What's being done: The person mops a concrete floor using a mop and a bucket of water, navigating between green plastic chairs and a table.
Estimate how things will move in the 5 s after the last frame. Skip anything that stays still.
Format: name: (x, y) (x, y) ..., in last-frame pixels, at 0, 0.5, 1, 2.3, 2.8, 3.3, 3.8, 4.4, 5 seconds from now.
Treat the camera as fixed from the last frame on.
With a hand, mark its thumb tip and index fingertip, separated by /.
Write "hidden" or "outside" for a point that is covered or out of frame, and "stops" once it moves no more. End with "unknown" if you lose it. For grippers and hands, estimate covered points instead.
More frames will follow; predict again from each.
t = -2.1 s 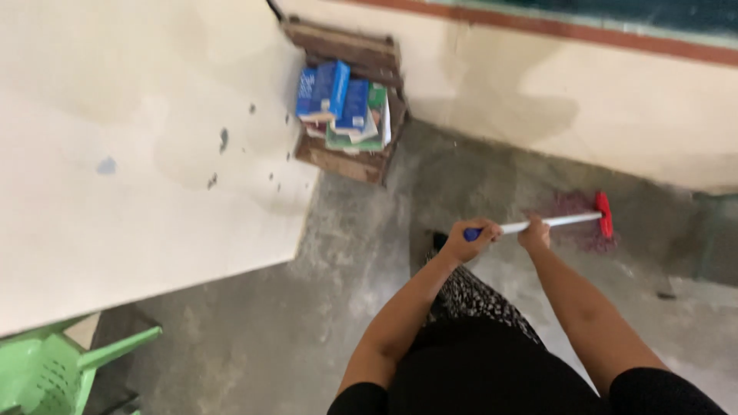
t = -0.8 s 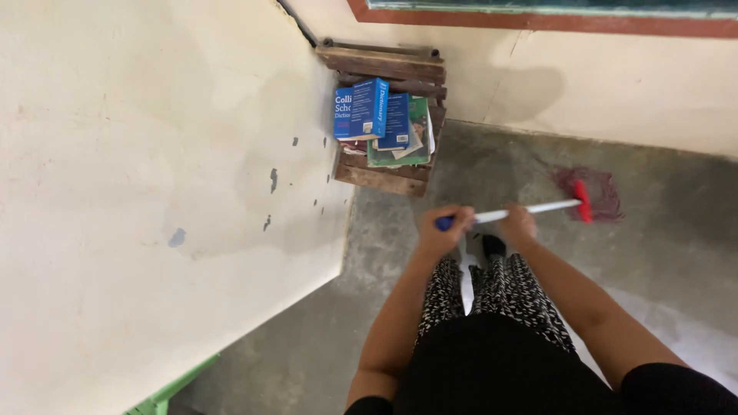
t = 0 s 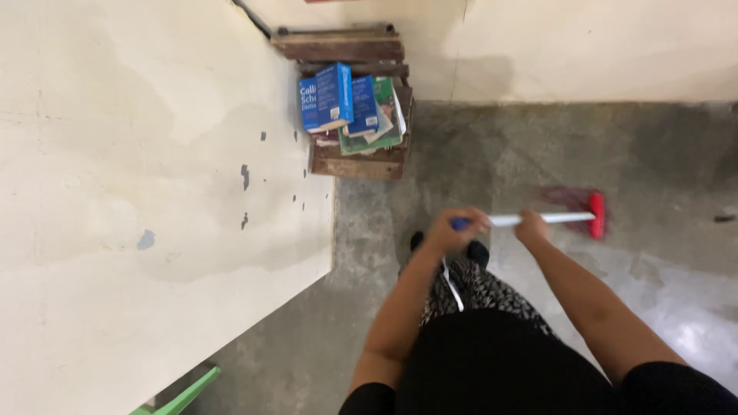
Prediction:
string mop with red head and white handle: (547, 218) (440, 150) (509, 169) (349, 225) (367, 219) (365, 242) (447, 240) (390, 237) (529, 258)
left hand: (474, 220)/(477, 219) (398, 184)/(405, 189) (448, 173)/(452, 183) (292, 305)/(311, 303) (343, 309)/(354, 314) (295, 316)/(310, 325) (389, 277)/(391, 277) (298, 267)/(304, 276) (496, 274)/(497, 273)
right hand: (509, 218)/(512, 207) (416, 169)/(416, 158) (473, 179)/(475, 172) (341, 253)/(343, 249) (365, 245)/(363, 239) (356, 259)/(352, 255) (422, 237)/(424, 234) (368, 239)/(368, 230) (498, 249)/(507, 235)

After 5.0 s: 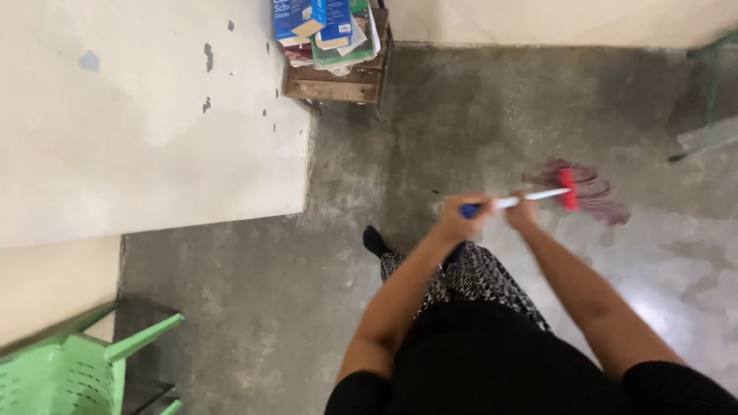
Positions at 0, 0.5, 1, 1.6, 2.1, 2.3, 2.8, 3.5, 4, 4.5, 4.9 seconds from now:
string mop with red head and white handle: (532, 197) (445, 192) (496, 211) (314, 207) (435, 198) (470, 208) (371, 194) (546, 198) (447, 188) (576, 222) (469, 191)
left hand: (497, 206)/(498, 205) (384, 179)/(390, 186) (439, 212)/(441, 205) (260, 236)/(267, 252) (366, 190)/(370, 192) (394, 201)/(399, 207) (275, 206)/(284, 218) (503, 213)/(506, 213) (383, 190)/(388, 200) (526, 218)/(522, 218) (423, 191)/(421, 195)
right hand: (501, 198)/(509, 183) (418, 199)/(420, 189) (465, 207)/(465, 190) (303, 227)/(302, 220) (414, 202)/(411, 192) (440, 205)/(439, 198) (348, 203)/(348, 199) (511, 203)/(515, 189) (414, 199)/(415, 189) (529, 219)/(537, 204) (424, 203)/(425, 194)

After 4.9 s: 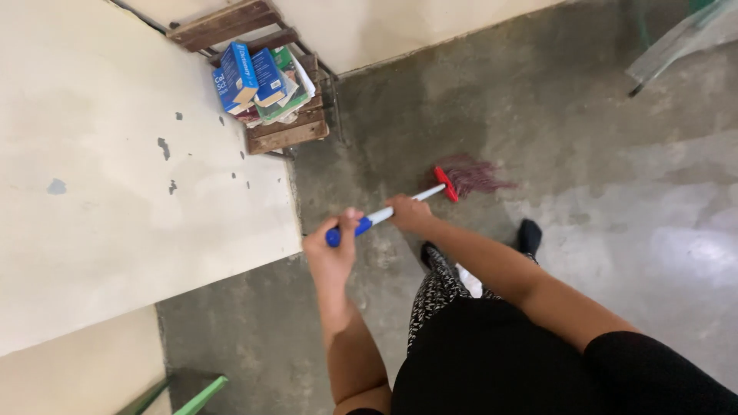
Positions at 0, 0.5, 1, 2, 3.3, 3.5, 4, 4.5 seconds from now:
string mop with red head and white handle: (417, 197) (601, 174) (510, 187) (443, 166) (661, 177) (737, 194) (595, 187) outside
left hand: (353, 210)/(357, 213) (546, 166)/(545, 170) (470, 182)/(467, 187) (413, 184)/(411, 191) (639, 155)/(631, 164) (686, 183)/(675, 191) (577, 195)/(571, 201) outside
right hand: (390, 216)/(391, 207) (546, 184)/(556, 167) (473, 203)/(474, 192) (414, 183)/(407, 172) (592, 189)/(592, 179) (657, 196)/(659, 183) (532, 205)/(530, 196) (702, 185)/(704, 171)

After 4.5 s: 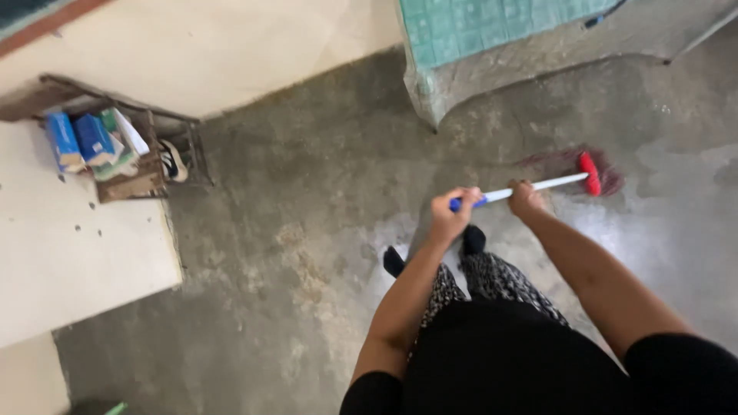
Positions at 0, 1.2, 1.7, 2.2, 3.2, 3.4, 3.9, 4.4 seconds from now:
string mop with red head and white handle: (539, 186) (504, 161) (527, 170) (552, 176) (567, 170) (521, 184) (720, 155) (614, 155)
left hand: (468, 192)/(471, 194) (455, 172)/(457, 177) (492, 164)/(495, 176) (509, 181)/(512, 188) (546, 180)/(545, 187) (539, 190)/(538, 201) (685, 165)/(687, 173) (636, 166)/(634, 179)
right hand: (501, 196)/(502, 184) (476, 176)/(477, 168) (497, 188)/(492, 178) (505, 196)/(502, 183) (520, 183)/(515, 179) (480, 207)/(474, 197) (644, 170)/(644, 153) (545, 182)/(540, 172)

